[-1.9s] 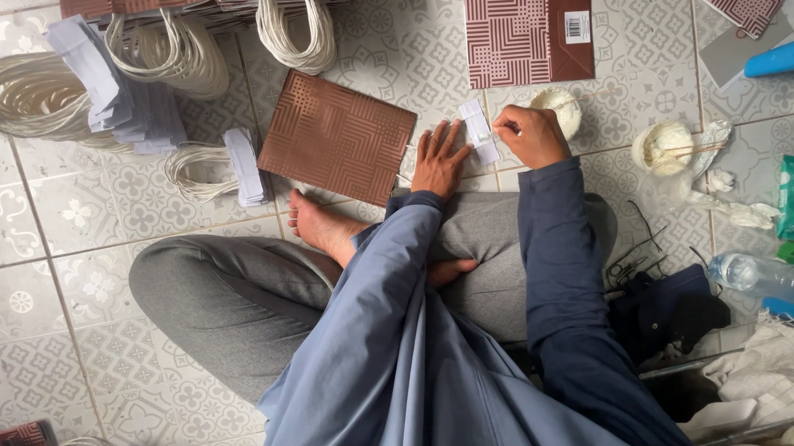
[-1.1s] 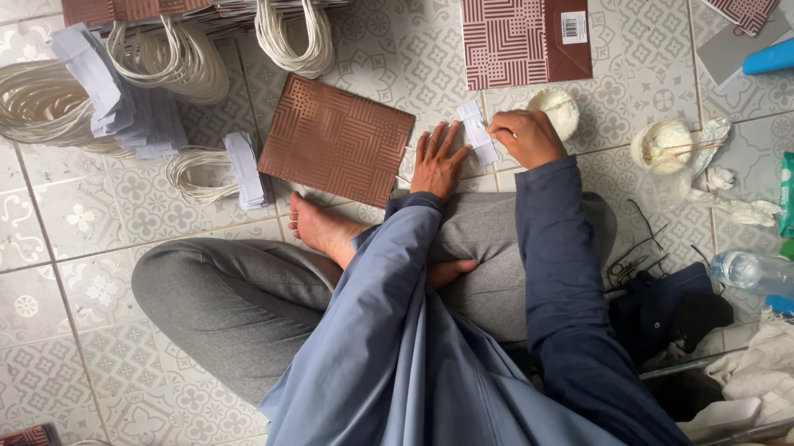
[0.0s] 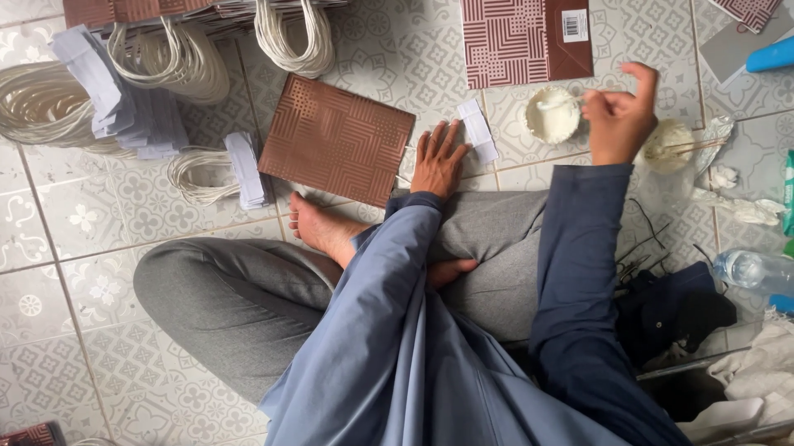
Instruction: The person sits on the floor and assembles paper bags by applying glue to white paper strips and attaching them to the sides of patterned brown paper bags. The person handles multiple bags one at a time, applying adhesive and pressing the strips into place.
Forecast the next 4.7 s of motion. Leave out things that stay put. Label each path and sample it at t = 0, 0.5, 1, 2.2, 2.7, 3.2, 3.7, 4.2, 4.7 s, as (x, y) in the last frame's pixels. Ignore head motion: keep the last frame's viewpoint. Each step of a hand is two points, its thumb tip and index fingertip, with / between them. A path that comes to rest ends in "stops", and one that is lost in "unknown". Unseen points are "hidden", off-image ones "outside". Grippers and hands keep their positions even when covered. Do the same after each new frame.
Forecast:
white cord handle with paper strip: (475, 133) (476, 131) (458, 104) (456, 86) (476, 123) (403, 155) (405, 172) (406, 175) (412, 180)
thin glue applicator stick: (568, 103) (572, 109) hidden (559, 122) stops
left hand: (463, 160)/(468, 147) (461, 151)/(458, 146) (434, 130)/(433, 128) (383, 183)/(396, 161) (376, 164)/(379, 158) (371, 165)/(370, 157) (376, 164)/(375, 156) (383, 163)/(382, 157) (391, 167)/(390, 164)
right hand: (596, 94)/(622, 67) (590, 119)/(593, 109) (549, 99)/(550, 88) (476, 91)/(478, 92) (507, 112)/(504, 111) (425, 138)/(421, 133) (413, 141)/(411, 139) stops

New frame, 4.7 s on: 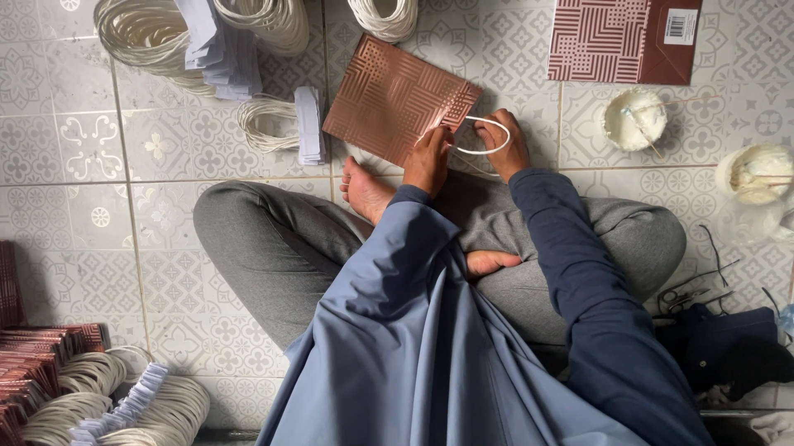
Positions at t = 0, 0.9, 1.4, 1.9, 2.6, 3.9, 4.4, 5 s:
white cord handle with paper strip: (469, 164) (475, 165) (483, 163) (486, 156) (480, 167) (485, 159) stops
left hand: (451, 146)/(451, 143) (452, 152)/(453, 141) (464, 119)/(469, 88) (466, 118)/(469, 87) (466, 119)/(473, 89) (487, 95)/(487, 64) (491, 95)/(490, 61) (481, 110)/(482, 78)
right hand: (476, 128)/(477, 127) (478, 127)/(479, 127) (479, 126)/(478, 124) (505, 121)/(491, 110) (480, 147)/(479, 137) (485, 140)/(488, 127) (485, 130)/(491, 121) (484, 133)/(490, 124)

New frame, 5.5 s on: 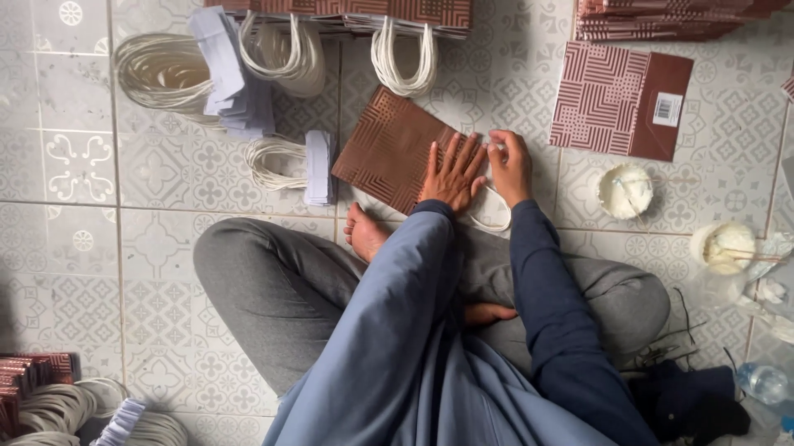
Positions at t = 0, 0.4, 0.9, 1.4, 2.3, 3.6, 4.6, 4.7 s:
brown patterned paper bag: (403, 152) (409, 148) (406, 179) (383, 9) outside outside stops
brown patterned paper bag with barcode: (620, 102) (620, 102) (620, 102) (620, 102) (620, 102) (636, 93) (448, 176) (448, 170)
white cord handle with paper strip: (489, 223) (483, 220) (488, 256) (401, 174) hidden hidden hidden hidden
left hand: (485, 178)/(488, 146) (469, 161)/(472, 137) (423, 215)/(388, 195) (323, 95)/(274, 50) (243, 20)/outside (546, 161)/(567, 140) (301, 177)/(291, 166) (302, 180)/(292, 173)
right hand: (491, 144)/(491, 132) (480, 143)/(479, 132) (468, 178)/(474, 169) (471, 4)/outside outside (696, 126)/(714, 136) (425, 222)/(403, 186) (409, 209)/(409, 168)

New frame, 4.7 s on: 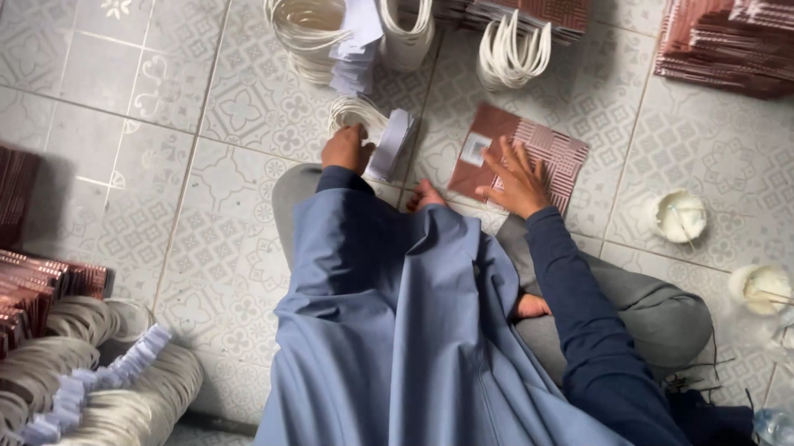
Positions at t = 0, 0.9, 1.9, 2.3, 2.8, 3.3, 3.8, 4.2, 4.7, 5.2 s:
white cord handle with paper strip: hidden (395, 123) (399, 126) (396, 125) (470, 176) (591, 215) (610, 196) (586, 209) (566, 210) (582, 209)
white cord handle with paper strip: hidden hidden hidden hidden hidden hidden (603, 222) (598, 224) (597, 200) (611, 198)
thin glue applicator stick: (684, 227) (684, 227) (684, 227) (684, 227) (684, 227) (684, 227) (684, 227) (684, 227) (685, 222) (699, 213)
left hand: (373, 147)/(365, 138) (389, 152)/(378, 130) (393, 153)/(383, 132) (387, 147)/(379, 134) (460, 174)/(460, 172) (564, 214)/(570, 216) (580, 202)/(589, 190) (557, 202)/(550, 186) (553, 203)/(559, 203) (569, 205)/(577, 203)
right hand: (475, 190)/(482, 153) (402, 123)/(408, 105) (405, 137)/(412, 120) (397, 138)/(406, 121) (491, 149)/(489, 142) (627, 194)/(622, 180) (642, 185)/(638, 183) (632, 197)/(631, 191) (683, 243)/(698, 235) (704, 215)/(703, 209)

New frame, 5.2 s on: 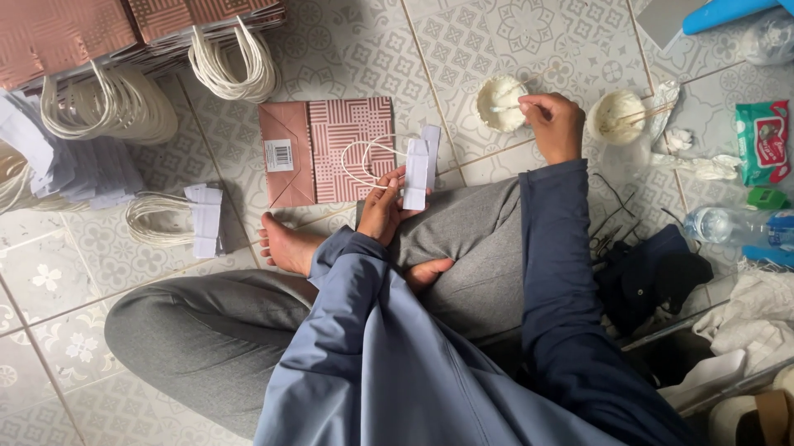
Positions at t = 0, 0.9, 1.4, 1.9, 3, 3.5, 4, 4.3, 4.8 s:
white cord handle with paper strip: (413, 172) (403, 171) (399, 171) (401, 170) (392, 167) (396, 165) (395, 165) (392, 164) (389, 167)
white cord handle with paper strip: (431, 146) (430, 159) (427, 162) (429, 160) (426, 159) (429, 159) (428, 159) (428, 159) (423, 165)
thin glue applicator stick: (517, 105) (452, 137) (416, 150) (414, 137) (416, 170) (507, 102) (514, 112) (496, 102) (411, 158)
left hand: (396, 179)/(408, 167) (393, 179)/(399, 165) (391, 180)/(397, 164) (391, 179)/(398, 163) (382, 178)/(388, 160) stops
right hand: (522, 105)/(518, 100) (474, 126)/(474, 120) (423, 150)/(420, 148) (429, 135)/(424, 134) (430, 157)/(427, 154) (521, 99)/(521, 94) (526, 108)/(526, 103) (529, 97)/(524, 94) (422, 147)/(419, 144)

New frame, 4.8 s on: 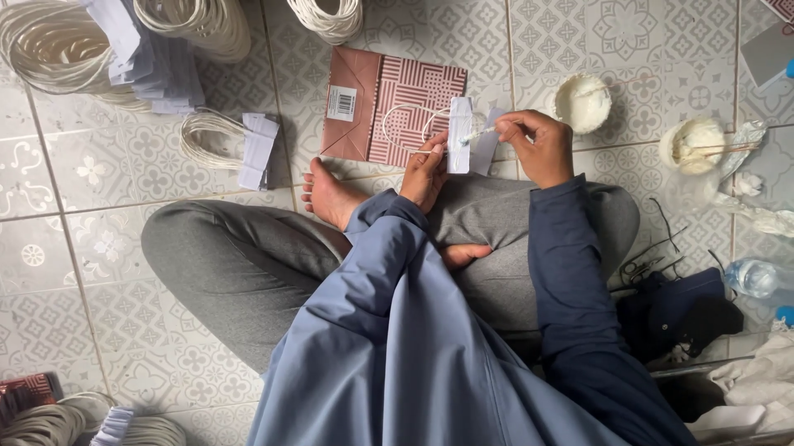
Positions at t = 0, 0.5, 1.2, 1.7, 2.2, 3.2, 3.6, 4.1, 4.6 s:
white cord handle with paper strip: (458, 135) (456, 134) (458, 134) (462, 135) (520, 55) (531, 15) stops
white cord handle with paper strip: (485, 144) (486, 141) (485, 142) (489, 140) (496, 136) (472, 117) (469, 85) (484, 111) (492, 118)
thin glue applicator stick: (484, 131) (478, 145) (478, 131) (498, 109) (617, 101) (591, 71) (601, 68) (590, 75) (515, 109)
left hand: (440, 146)/(450, 131) (439, 145)/(449, 131) (440, 146)/(450, 131) (443, 146)/(452, 132) (504, 61)/(499, 53) (471, 124)/(476, 110) (458, 102)/(469, 105) (471, 115)/(465, 101) (473, 139)/(474, 106)
right hand: (500, 121)/(497, 118) (490, 134)/(487, 132) (492, 122)/(489, 121) (517, 103)/(513, 98) (636, 106)/(628, 97) (636, 76)/(627, 73) (650, 76)/(640, 74) (638, 80)/(630, 78) (531, 95)/(527, 94)

